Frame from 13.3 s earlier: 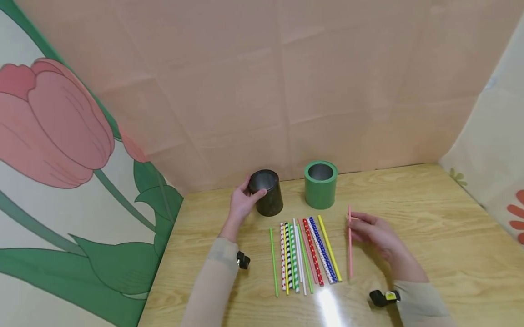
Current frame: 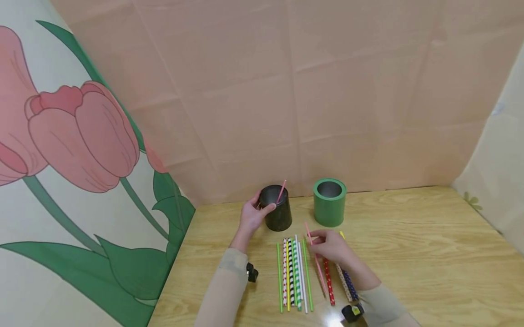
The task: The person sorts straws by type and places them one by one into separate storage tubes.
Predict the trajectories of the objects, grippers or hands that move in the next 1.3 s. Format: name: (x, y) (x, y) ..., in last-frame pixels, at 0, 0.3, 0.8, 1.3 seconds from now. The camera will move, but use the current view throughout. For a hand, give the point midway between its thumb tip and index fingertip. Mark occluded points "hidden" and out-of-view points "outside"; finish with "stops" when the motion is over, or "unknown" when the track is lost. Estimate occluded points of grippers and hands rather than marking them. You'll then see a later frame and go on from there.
thin pink straw: (315, 261) (318, 257) (319, 250) (320, 241)
right hand: (320, 244) (323, 238) (326, 232) (328, 225)

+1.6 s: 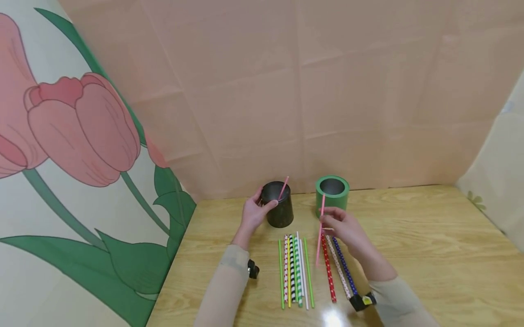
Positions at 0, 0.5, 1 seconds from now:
thin pink straw: (320, 231) (312, 199) (309, 183)
thick yellow straw: hidden (374, 241) (385, 245)
right hand: (331, 214) (328, 188) (327, 176)

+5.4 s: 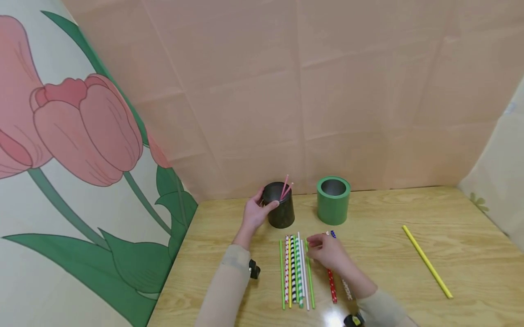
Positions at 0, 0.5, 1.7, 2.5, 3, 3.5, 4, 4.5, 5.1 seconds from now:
thin green straw: (310, 273) (310, 273) (311, 273) (310, 273) (310, 272) (311, 265) (311, 257) (310, 252) (308, 239)
right hand: (317, 248) (317, 255) (319, 257) (319, 255) (320, 253) (319, 246) (318, 237) (318, 232) (318, 221)

